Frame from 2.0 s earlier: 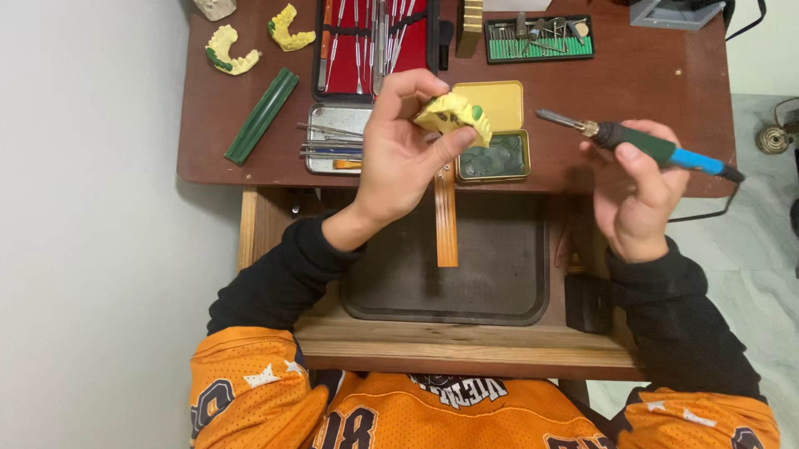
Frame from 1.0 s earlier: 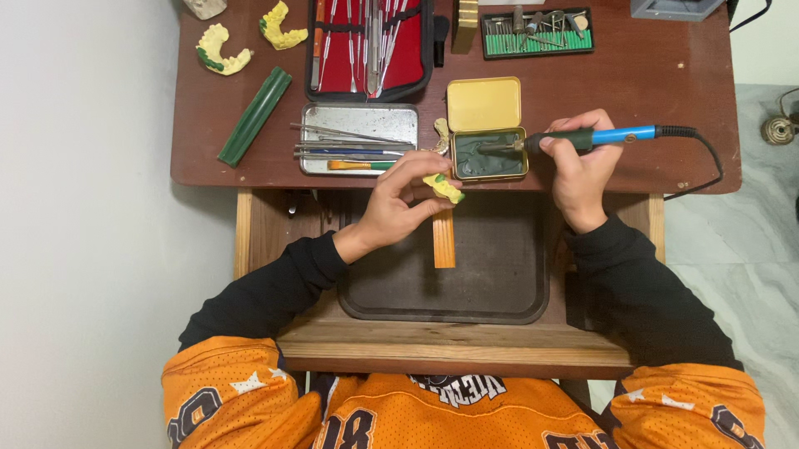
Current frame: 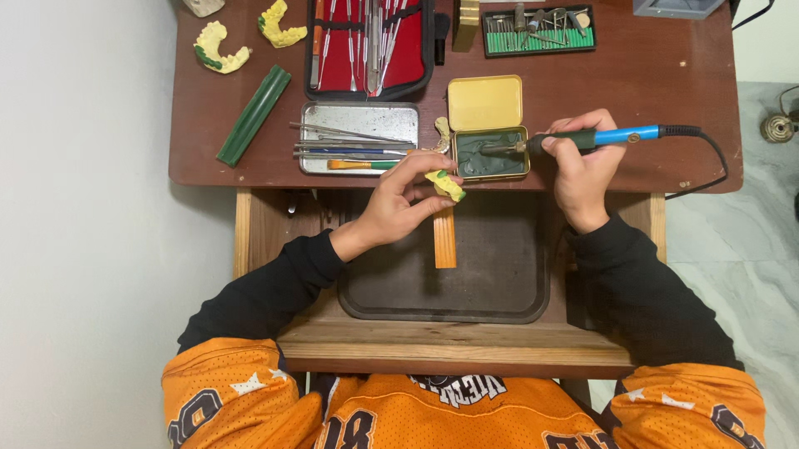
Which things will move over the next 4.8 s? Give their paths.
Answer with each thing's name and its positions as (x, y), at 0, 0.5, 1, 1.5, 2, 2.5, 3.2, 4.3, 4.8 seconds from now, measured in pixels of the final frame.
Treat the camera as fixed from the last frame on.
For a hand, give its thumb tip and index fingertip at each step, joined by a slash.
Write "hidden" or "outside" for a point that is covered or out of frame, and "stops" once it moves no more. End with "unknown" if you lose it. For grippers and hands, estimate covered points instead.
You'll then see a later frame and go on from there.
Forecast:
yellow dental model with green wax: (446, 186) (440, 184) (432, 188) (421, 199) (424, 193) stops
blue and green soldering iron: (584, 138) (595, 137) (563, 185) (550, 184) stops
left hand: (452, 201)/(451, 166) (448, 199)/(442, 163) (442, 204)/(432, 168) (434, 208)/(418, 181) (435, 206)/(422, 171) (435, 206)/(422, 171) (436, 206)/(423, 171) (435, 209)/(421, 177) (435, 209)/(421, 178)
right hand: (547, 134)/(565, 132) (562, 132)/(581, 130) (550, 188)/(562, 167) (537, 194)/(547, 173) (535, 196)/(544, 172) stops

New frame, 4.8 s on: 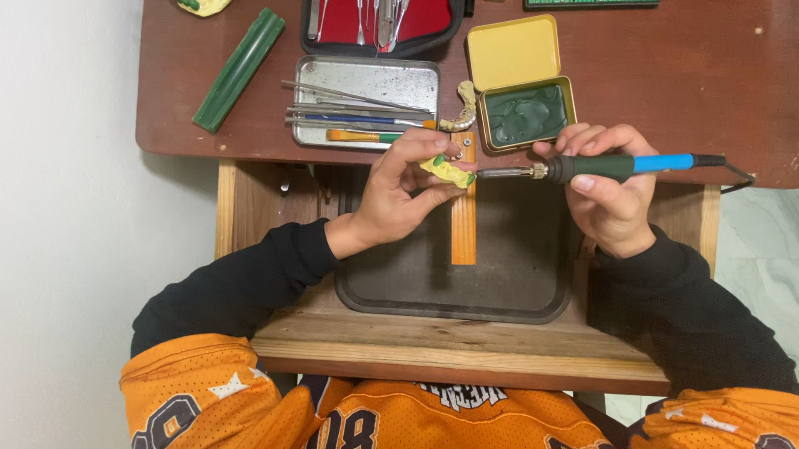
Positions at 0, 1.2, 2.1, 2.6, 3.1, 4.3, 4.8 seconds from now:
blue and green soldering iron: (598, 166) (598, 167) (644, 125) (634, 126) (636, 126) (638, 126) (646, 136)
left hand: (458, 192)/(446, 151) (457, 192)/(446, 153) (459, 179)/(455, 128) (464, 182)/(464, 146) (463, 181)/(464, 141) (463, 181)/(466, 140) (460, 176)/(458, 138)
right hand: (575, 180)/(589, 157) (575, 179)/(590, 155) (610, 122)/(637, 111) (603, 118)/(627, 111) (603, 119)/(631, 111) (604, 118)/(632, 112) (618, 136)/(643, 121)

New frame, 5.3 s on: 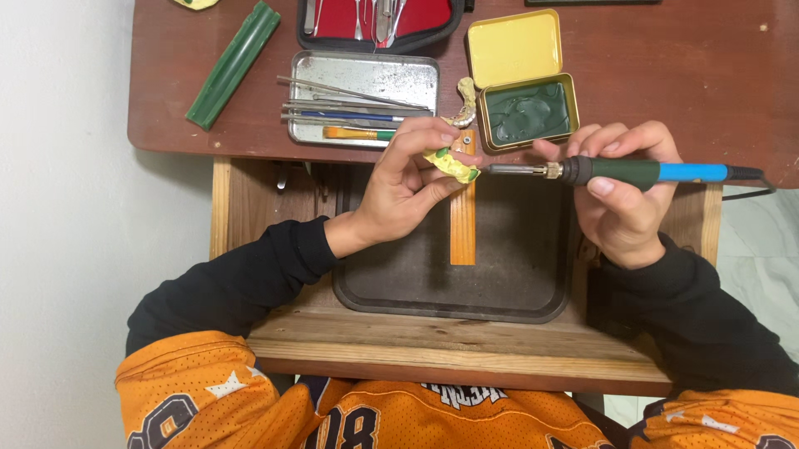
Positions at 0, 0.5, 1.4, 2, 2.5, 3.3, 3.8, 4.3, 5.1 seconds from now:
blue and green soldering iron: (619, 172) (609, 165) (605, 164) (604, 164) (604, 164) (604, 164) (604, 164) (604, 164) (622, 152)
right hand: (593, 181)/(614, 157) (589, 175)/(601, 152) (582, 178)/(596, 154) (581, 178)/(596, 154) (581, 176)/(597, 155) (581, 176)/(596, 154) (580, 177)/(597, 154) (581, 177)/(597, 154) (606, 162)/(619, 137)

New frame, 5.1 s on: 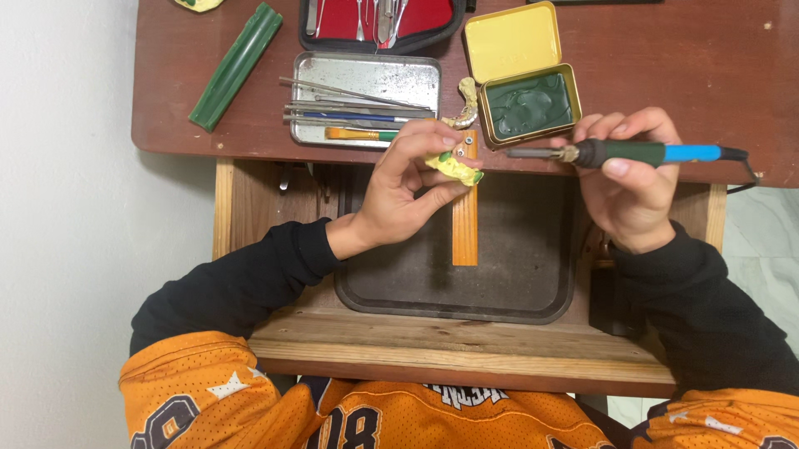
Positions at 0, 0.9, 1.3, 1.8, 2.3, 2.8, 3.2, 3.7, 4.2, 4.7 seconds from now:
blue and green soldering iron: (624, 153) (659, 123) (645, 121) (647, 122) (647, 122) (652, 123) (623, 151) (618, 156) (655, 124) (647, 123)
right hand: (608, 163)/(621, 138) (626, 118)/(651, 106) (611, 113)/(636, 105) (612, 115)/(638, 105) (614, 114)/(640, 106) (620, 113)/(646, 105) (603, 157)/(618, 132) (595, 167)/(607, 142) (627, 115)/(646, 111) (616, 111)/(637, 110)

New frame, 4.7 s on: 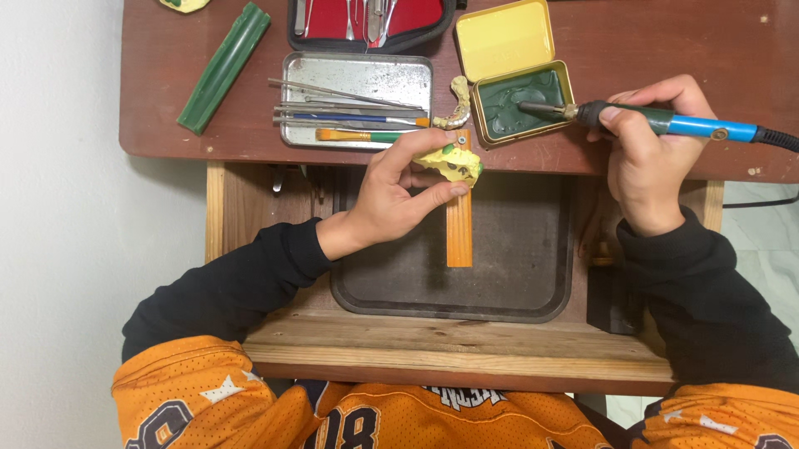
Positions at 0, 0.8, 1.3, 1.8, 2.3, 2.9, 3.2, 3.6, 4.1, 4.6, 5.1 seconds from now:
blue and green soldering iron: (643, 120) (644, 121) (643, 120) (647, 139) (612, 156) (606, 162) stops
right hand: (612, 108)/(633, 107) (614, 110)/(636, 108) (612, 110)/(635, 107) (624, 139)/(639, 121) (587, 169)/(599, 143) (582, 175)/(596, 149) stops

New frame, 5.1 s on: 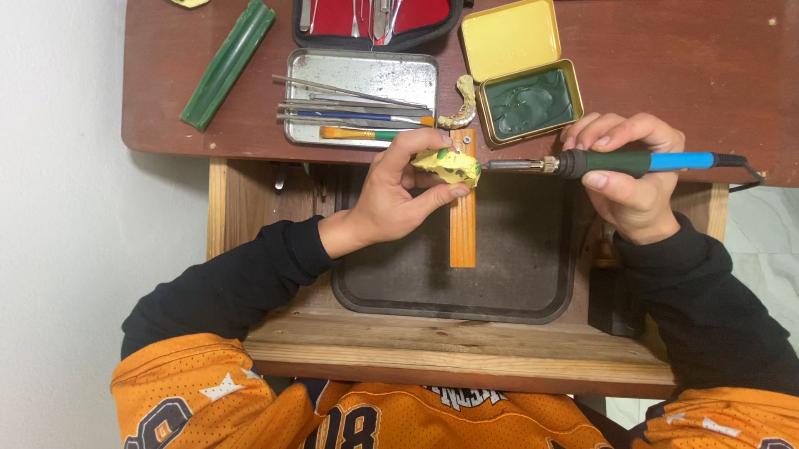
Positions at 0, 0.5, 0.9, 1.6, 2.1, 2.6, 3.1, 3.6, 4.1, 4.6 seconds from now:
yellow dental model with green wax: (449, 165) (450, 164) (449, 164) (449, 164) (449, 164) (449, 163) (449, 174) (443, 212) (453, 176) (462, 170)
blue and green soldering iron: (612, 162) (612, 163) (613, 163) (613, 162) (612, 161) (611, 163) (634, 153) (653, 155) (660, 128) (652, 108)
left hand: (460, 191)/(447, 148) (460, 191)/(446, 148) (461, 192)/(447, 148) (460, 191)/(447, 149) (460, 191)/(446, 148) (460, 192)/(447, 148) (462, 196)/(448, 158) (452, 228)/(426, 204) (453, 185)/(454, 161) (470, 191)/(471, 152)
right hand: (587, 176)/(602, 152) (586, 178)/(602, 152) (588, 177)/(605, 151) (586, 176)/(602, 152) (587, 177)/(603, 151) (586, 177)/(602, 152) (621, 164)/(630, 137) (649, 167)/(653, 137) (638, 143)/(657, 114) (638, 112)/(646, 92)

